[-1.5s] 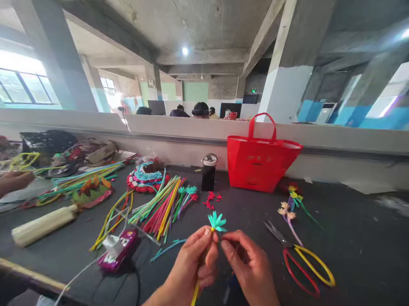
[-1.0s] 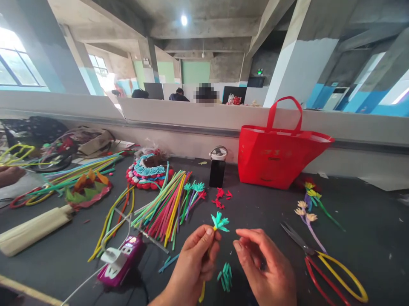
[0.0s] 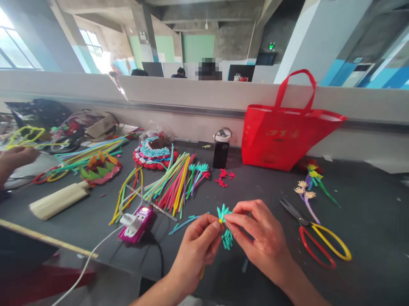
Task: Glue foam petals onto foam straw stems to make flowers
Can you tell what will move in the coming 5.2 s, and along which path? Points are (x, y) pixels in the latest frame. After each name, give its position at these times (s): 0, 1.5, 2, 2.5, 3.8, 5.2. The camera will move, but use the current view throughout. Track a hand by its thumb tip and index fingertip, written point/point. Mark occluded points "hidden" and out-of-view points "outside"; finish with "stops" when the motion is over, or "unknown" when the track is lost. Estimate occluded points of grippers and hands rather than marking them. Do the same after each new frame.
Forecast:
teal flower with yellow stem: (221, 221) (229, 227) (232, 232) (239, 232) (237, 235) (235, 239)
left hand: (219, 222)/(218, 234) (227, 228)/(225, 239) (229, 231)/(228, 243) (235, 233)/(238, 242) (236, 237)/(234, 248) (231, 238)/(231, 253)
right hand: (232, 221)/(225, 218) (239, 225)/(239, 224) (255, 236)/(254, 228) (259, 243)/(258, 232) (253, 239)/(250, 241) (249, 244)/(246, 247)

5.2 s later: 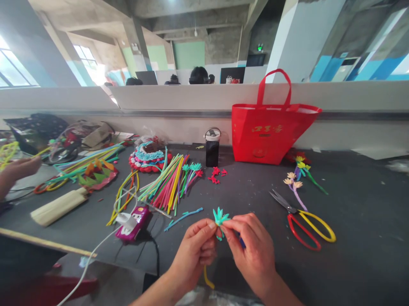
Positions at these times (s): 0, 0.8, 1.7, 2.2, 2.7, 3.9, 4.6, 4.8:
teal flower with yellow stem: (217, 224) (207, 217) (200, 214) (198, 197) (206, 208) (207, 185) (213, 185) (214, 186)
left hand: (214, 224)/(215, 237) (206, 216)/(212, 226) (202, 210)/(207, 215) (198, 195)/(200, 199) (205, 204)/(207, 207) (209, 182)/(209, 184) (214, 186)/(214, 187) (215, 187)/(214, 188)
right hand: (228, 226)/(226, 229) (232, 233)/(230, 229) (257, 222)/(254, 219) unknown

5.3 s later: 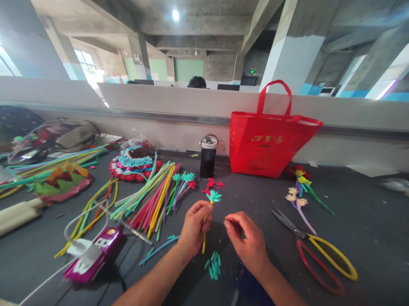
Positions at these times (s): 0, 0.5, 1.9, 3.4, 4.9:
teal flower with yellow stem: (211, 205) (207, 205) (209, 222) stops
blue hot glue gun: (248, 284) (248, 284) (268, 239) (249, 233) (249, 233)
left hand: (213, 206)/(211, 209) (208, 204)/(214, 206) (213, 216)/(216, 218) (215, 217)/(217, 223) (215, 218)/(216, 224)
right hand: (228, 223)/(225, 223) (227, 224)/(224, 225) (259, 248)/(247, 242) (247, 250)/(246, 240) (246, 251)/(246, 240)

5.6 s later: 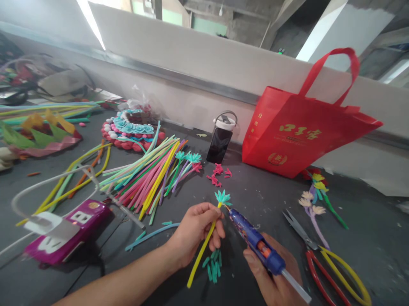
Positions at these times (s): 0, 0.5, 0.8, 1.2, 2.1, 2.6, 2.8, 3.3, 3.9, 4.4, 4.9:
blue hot glue gun: (256, 241) (253, 241) (257, 243) (250, 241) (254, 245) (258, 246) (264, 247) (253, 242) (249, 245) (248, 250) (246, 254)
right hand: (251, 252)/(248, 255) (246, 251)/(252, 259) (250, 254)/(253, 246) (242, 249)/(249, 258) (245, 252)/(249, 256) (248, 256)/(251, 251) (253, 260)/(256, 243) (245, 251)/(248, 250) (242, 250)/(247, 251) (243, 251)/(243, 252) (245, 254)/(245, 255)

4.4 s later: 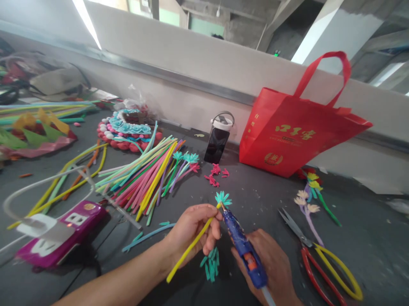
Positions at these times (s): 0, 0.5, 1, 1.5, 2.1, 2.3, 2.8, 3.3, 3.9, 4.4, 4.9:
teal flower with yellow stem: (212, 217) (210, 215) (209, 215) (208, 214) (203, 207) (201, 202) (202, 205) (207, 208) (208, 211) (214, 221) (219, 229)
blue hot glue gun: (243, 248) (242, 251) (251, 246) (265, 244) (261, 250) (261, 254) (256, 264) (253, 274) stops
small teal foam petal: hidden hidden hidden hidden hidden hidden hidden hidden (218, 243) (245, 220) (234, 218)
left hand: (216, 210)/(222, 219) (215, 209)/(220, 217) (214, 208)/(219, 216) (212, 206)/(217, 215) (207, 200)/(213, 207) (205, 197)/(211, 204) (206, 198)/(212, 204) (211, 203)/(215, 210) (212, 205)/(216, 211) (219, 214)/(223, 222) (228, 223)/(229, 232)
right hand: (240, 249)/(240, 251) (242, 253)/(242, 254) (242, 249)/(245, 254) (253, 259)/(250, 246) (251, 244)/(260, 242) (258, 253)/(266, 249) (254, 262)/(258, 254) (210, 262)/(206, 261) (222, 248)/(222, 248) (251, 221)/(248, 215) (244, 221)/(241, 221)

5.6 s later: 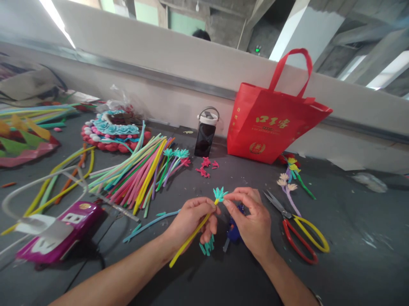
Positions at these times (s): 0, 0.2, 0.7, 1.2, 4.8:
teal flower with yellow stem: (210, 212) (210, 212) (211, 213) (211, 214) (204, 196)
left hand: (216, 207)/(219, 214) (217, 208)/(220, 214) (218, 210)/(221, 216) (217, 213)/(220, 219) (207, 190)/(211, 195)

